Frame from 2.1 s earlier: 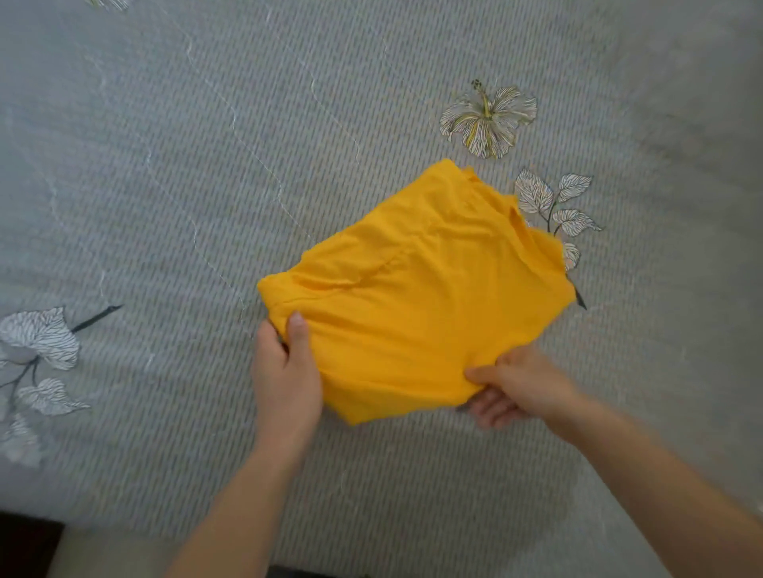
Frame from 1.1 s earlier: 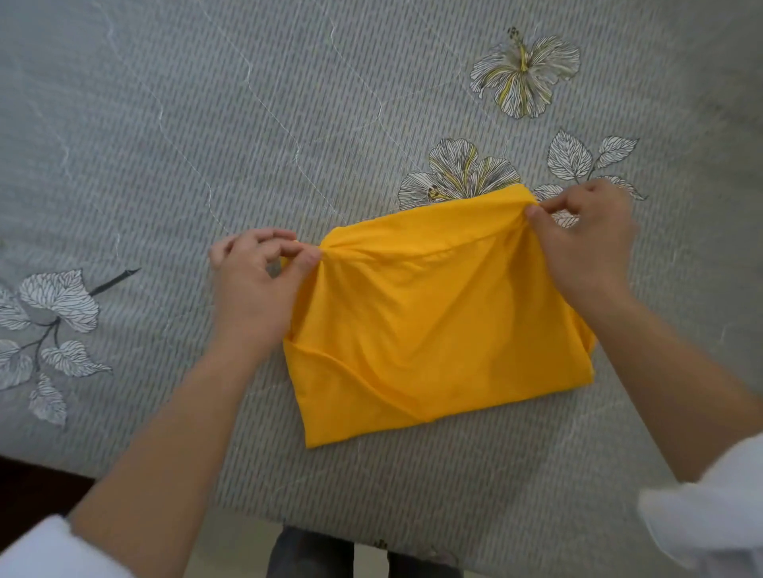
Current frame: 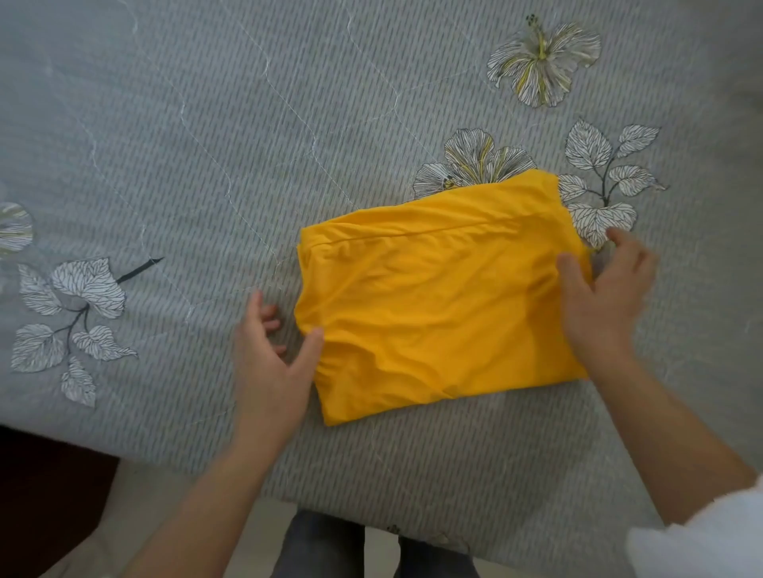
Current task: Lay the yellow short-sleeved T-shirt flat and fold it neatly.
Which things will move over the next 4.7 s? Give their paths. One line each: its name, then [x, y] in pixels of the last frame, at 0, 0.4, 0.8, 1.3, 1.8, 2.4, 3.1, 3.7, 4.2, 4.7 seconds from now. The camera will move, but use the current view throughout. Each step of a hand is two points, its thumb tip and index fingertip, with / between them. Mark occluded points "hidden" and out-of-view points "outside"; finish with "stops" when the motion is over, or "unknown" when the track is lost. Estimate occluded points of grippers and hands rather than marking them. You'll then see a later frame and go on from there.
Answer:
yellow T-shirt: [441, 298] [453, 311] [568, 425] hidden hidden hidden hidden hidden hidden hidden
left hand: [322, 321]/[254, 286] [357, 251]/[339, 250] [376, 334]/[407, 300] unknown
right hand: [565, 251]/[603, 230] [503, 227]/[534, 203] [659, 380]/[664, 345] unknown

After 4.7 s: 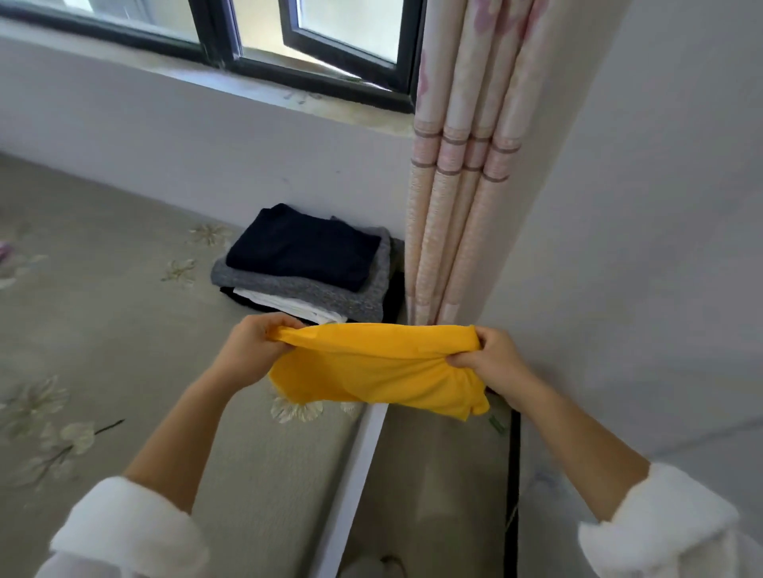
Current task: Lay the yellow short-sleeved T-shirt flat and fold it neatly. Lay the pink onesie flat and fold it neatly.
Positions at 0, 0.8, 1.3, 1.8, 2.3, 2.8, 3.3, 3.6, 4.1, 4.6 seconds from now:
yellow T-shirt: [379, 366] [296, 179] [310, 210] [309, 222] [313, 208] [338, 233] hidden hidden hidden hidden
left hand: [293, 341]/[307, 332] [231, 167]/[243, 166] [280, 195]/[271, 187] [281, 238]/[267, 229] [284, 254]/[276, 256] [218, 430]/[208, 429] outside unknown
right hand: [444, 360]/[446, 338] [336, 201]/[337, 187] [358, 217]/[365, 210] [340, 251]/[346, 234] [342, 260]/[344, 239] [287, 369]/[266, 335] outside unknown

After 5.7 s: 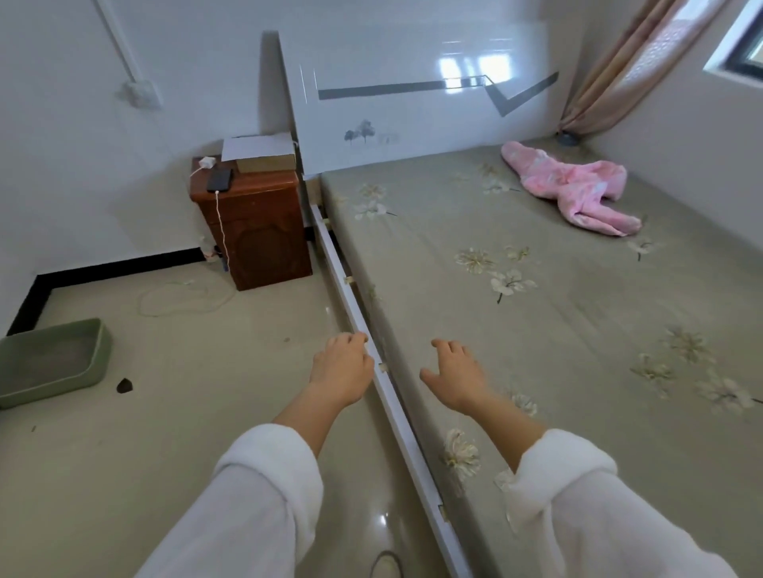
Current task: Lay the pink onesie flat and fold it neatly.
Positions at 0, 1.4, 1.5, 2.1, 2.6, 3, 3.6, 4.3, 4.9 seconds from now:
pink hooded onesie: [572, 188] [572, 188] [572, 188] [572, 188] [572, 188] [553, 195] [510, 207] [443, 214] [430, 214]
left hand: [365, 349]/[364, 333] [425, 188]/[428, 190] [434, 189]/[437, 191] [485, 206]/[491, 201] [487, 203]/[493, 201] [487, 204]/[493, 202] [479, 210]/[491, 205] [420, 214]/[436, 207] [388, 197]/[393, 204]
right hand: [422, 366]/[435, 338] [450, 207]/[463, 209] [460, 207]/[473, 209] [497, 221]/[510, 223] [537, 209]/[555, 204] [549, 207]/[553, 203] [495, 231]/[496, 230] [436, 238]/[443, 234] [405, 256]/[421, 246]

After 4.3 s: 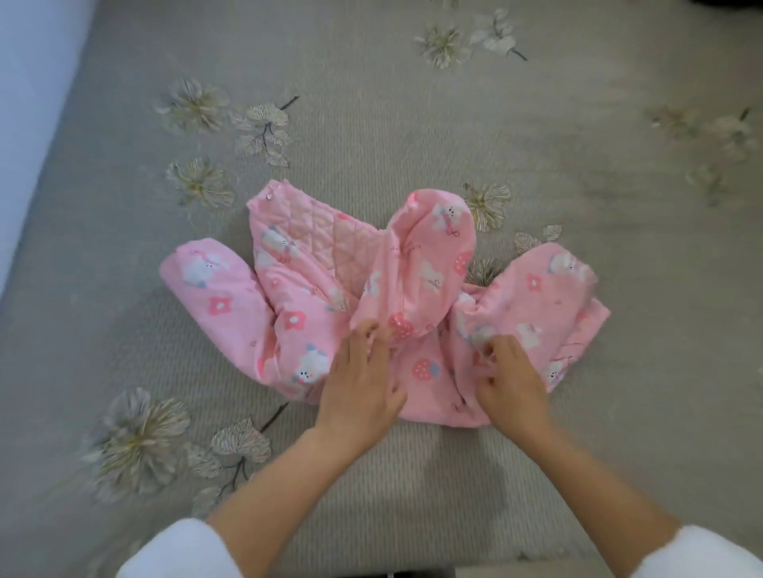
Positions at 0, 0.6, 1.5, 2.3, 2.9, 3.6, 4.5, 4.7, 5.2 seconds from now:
pink hooded onesie: [381, 310] [397, 360] [426, 318] [434, 321] [451, 332] [445, 270] [449, 292] [447, 298] [464, 313]
left hand: [396, 386]/[391, 334] [291, 464]/[324, 454] [332, 363]/[337, 311] [406, 392]/[368, 338] [429, 442]/[414, 397] [368, 255]/[355, 227] [376, 459]/[414, 406] [401, 495]/[438, 450] [429, 398]/[411, 430]
right hand: [486, 377]/[483, 357] [539, 491]/[538, 443] [590, 395]/[587, 392] [445, 368]/[470, 346] [458, 389]/[449, 373] [510, 258]/[527, 236] [564, 461]/[540, 391] [533, 548]/[499, 467] [536, 373]/[518, 382]

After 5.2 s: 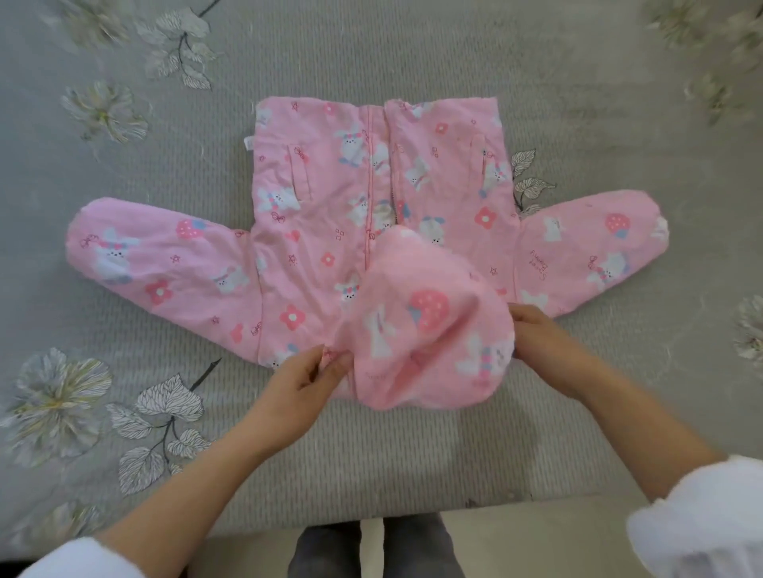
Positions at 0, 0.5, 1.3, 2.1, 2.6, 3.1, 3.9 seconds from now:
pink hooded onesie: [379, 244] [384, 229] [381, 222] [379, 225] [376, 230] [369, 229] [379, 231]
left hand: [352, 347]/[333, 382] [392, 298]/[390, 251] [404, 275]/[390, 223] [406, 270]/[388, 222] [307, 279]/[297, 244] [187, 251]/[183, 251] [269, 301]/[297, 254]
right hand: [477, 315]/[462, 327] [431, 265]/[437, 229] [557, 266]/[585, 257] [437, 214]/[440, 192] [369, 251]/[385, 210] [361, 259]/[379, 213] [457, 278]/[451, 227]

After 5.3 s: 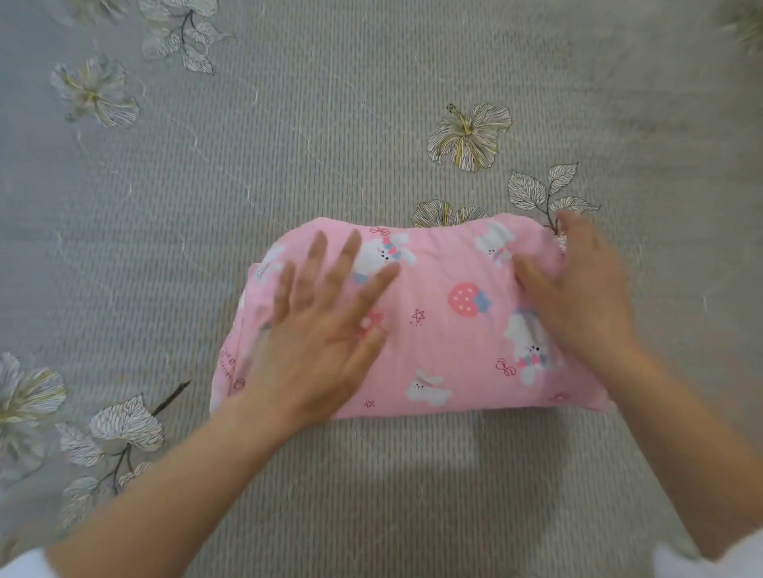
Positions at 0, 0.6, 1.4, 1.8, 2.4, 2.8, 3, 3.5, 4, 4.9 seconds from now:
pink hooded onesie: [411, 322] [414, 322] [422, 365] [664, 549] hidden hidden hidden hidden outside outside
left hand: [383, 319]/[389, 255] [383, 313]/[375, 264] [292, 337]/[273, 318] [414, 437]/[364, 340] unknown
right hand: [517, 253]/[545, 222] [471, 283]/[475, 243] [537, 340]/[560, 345] outside unknown

